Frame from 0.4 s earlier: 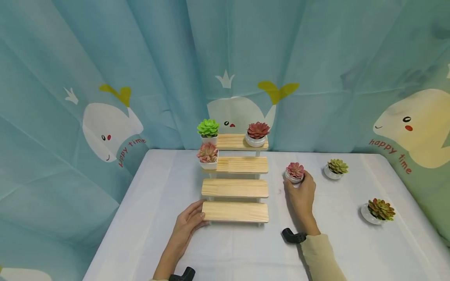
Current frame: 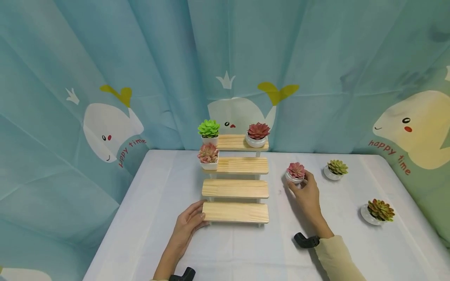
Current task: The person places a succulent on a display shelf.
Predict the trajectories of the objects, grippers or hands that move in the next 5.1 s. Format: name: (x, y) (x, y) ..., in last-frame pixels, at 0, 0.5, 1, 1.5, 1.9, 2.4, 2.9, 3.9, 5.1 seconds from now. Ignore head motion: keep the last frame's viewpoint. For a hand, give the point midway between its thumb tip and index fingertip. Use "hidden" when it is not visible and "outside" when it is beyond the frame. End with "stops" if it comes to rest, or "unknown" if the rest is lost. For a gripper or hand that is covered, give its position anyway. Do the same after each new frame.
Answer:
pink succulent in round white pot: (296, 173) (291, 168) (284, 163) (268, 161) (261, 160) stops
right hand: (297, 177) (292, 171) (282, 165) (267, 163) (262, 163) (260, 163) (260, 163) (296, 158) (344, 165)

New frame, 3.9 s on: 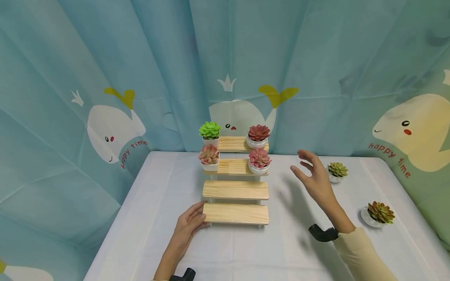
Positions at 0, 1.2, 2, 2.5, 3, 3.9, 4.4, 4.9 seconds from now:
pale green succulent in white pot: (337, 172) (337, 172) (337, 172) (335, 170) (325, 169) (298, 181) (274, 191) (248, 191)
right hand: (296, 159) (344, 167) (340, 172) (337, 170) (327, 168) (298, 181) (274, 192) (246, 191)

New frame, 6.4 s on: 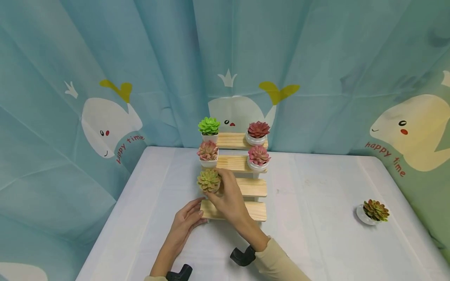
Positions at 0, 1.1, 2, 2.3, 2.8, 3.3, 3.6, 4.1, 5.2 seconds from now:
right hand: (209, 182) (209, 181) (237, 195) (260, 194) (318, 186) (370, 197) (385, 205) (381, 212) (367, 207)

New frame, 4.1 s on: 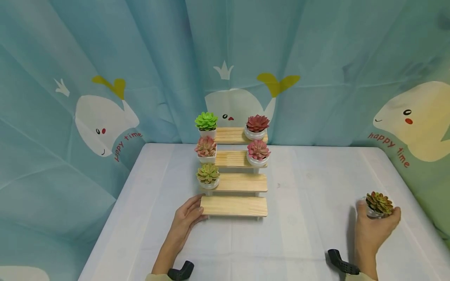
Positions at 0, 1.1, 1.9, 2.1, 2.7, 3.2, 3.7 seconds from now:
red-tipped green succulent in white pot: (377, 205) (370, 202) (311, 187) (296, 184) (269, 181) (259, 181) (259, 179)
right hand: (385, 205) (370, 200) (309, 187) (294, 185) (268, 183) (259, 184) (260, 184)

